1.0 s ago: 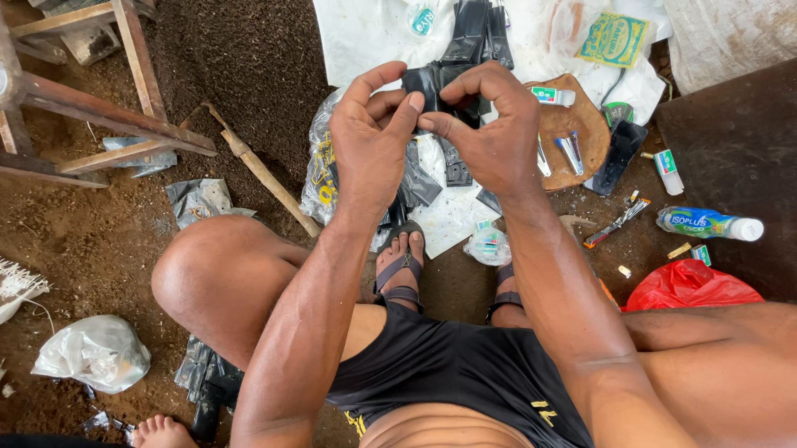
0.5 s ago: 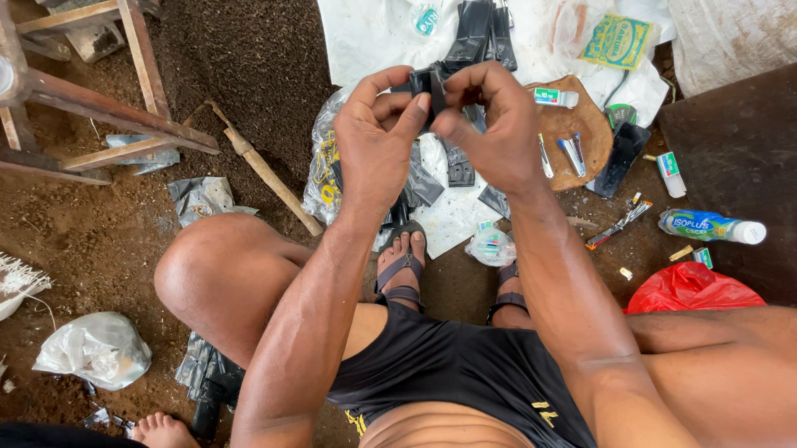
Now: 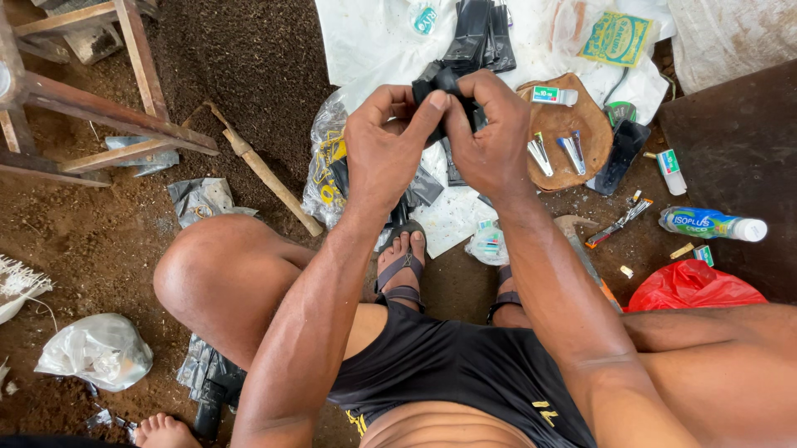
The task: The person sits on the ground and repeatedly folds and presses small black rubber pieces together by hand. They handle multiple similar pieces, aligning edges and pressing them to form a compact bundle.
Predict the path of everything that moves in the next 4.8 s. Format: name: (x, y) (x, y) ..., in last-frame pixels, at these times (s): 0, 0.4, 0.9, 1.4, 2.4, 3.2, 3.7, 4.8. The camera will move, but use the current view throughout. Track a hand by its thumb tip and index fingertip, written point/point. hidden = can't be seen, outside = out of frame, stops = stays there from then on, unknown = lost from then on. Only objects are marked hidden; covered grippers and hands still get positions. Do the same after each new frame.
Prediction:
left hand: (434, 102)/(426, 103) (427, 104)/(424, 112) (426, 107)/(414, 118) (428, 111)/(414, 115) (418, 108)/(404, 98) (420, 103)/(421, 88) (429, 102)/(421, 109) (435, 113)/(424, 113)
right hand: (449, 97)/(453, 100) (440, 102)/(449, 98) (445, 95)/(452, 93) (447, 95)/(453, 94) (466, 94)/(455, 75) (421, 133)/(445, 95) (441, 102)/(449, 98) (448, 92)/(455, 93)

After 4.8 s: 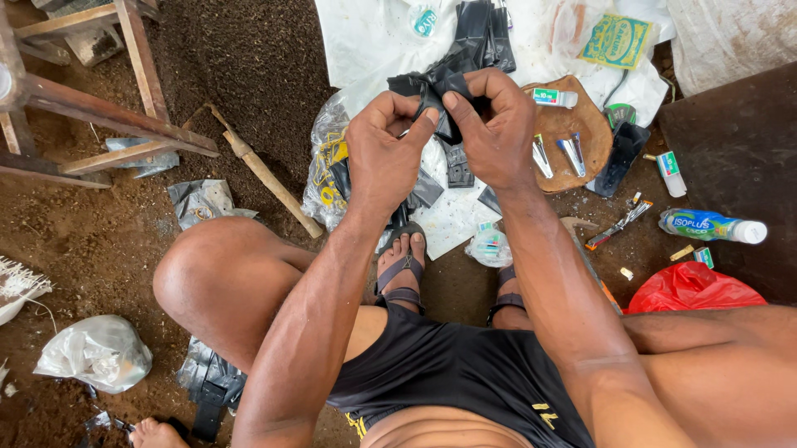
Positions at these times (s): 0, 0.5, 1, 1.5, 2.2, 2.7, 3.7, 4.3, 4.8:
left hand: (433, 114)/(423, 114) (433, 113)/(425, 114) (420, 108)/(416, 100) (418, 102)/(415, 89) (404, 97)/(406, 80) (427, 104)/(420, 83) (417, 98)/(417, 82) (420, 99)/(418, 83) (405, 93)/(404, 74)
right hand: (447, 93)/(453, 94) (455, 87)/(463, 92) (460, 90)/(458, 75) (447, 111)/(444, 99) (463, 111)/(445, 80) (429, 115)/(437, 93) (430, 125)/(437, 68) (438, 109)/(447, 102) (444, 112)/(434, 78)

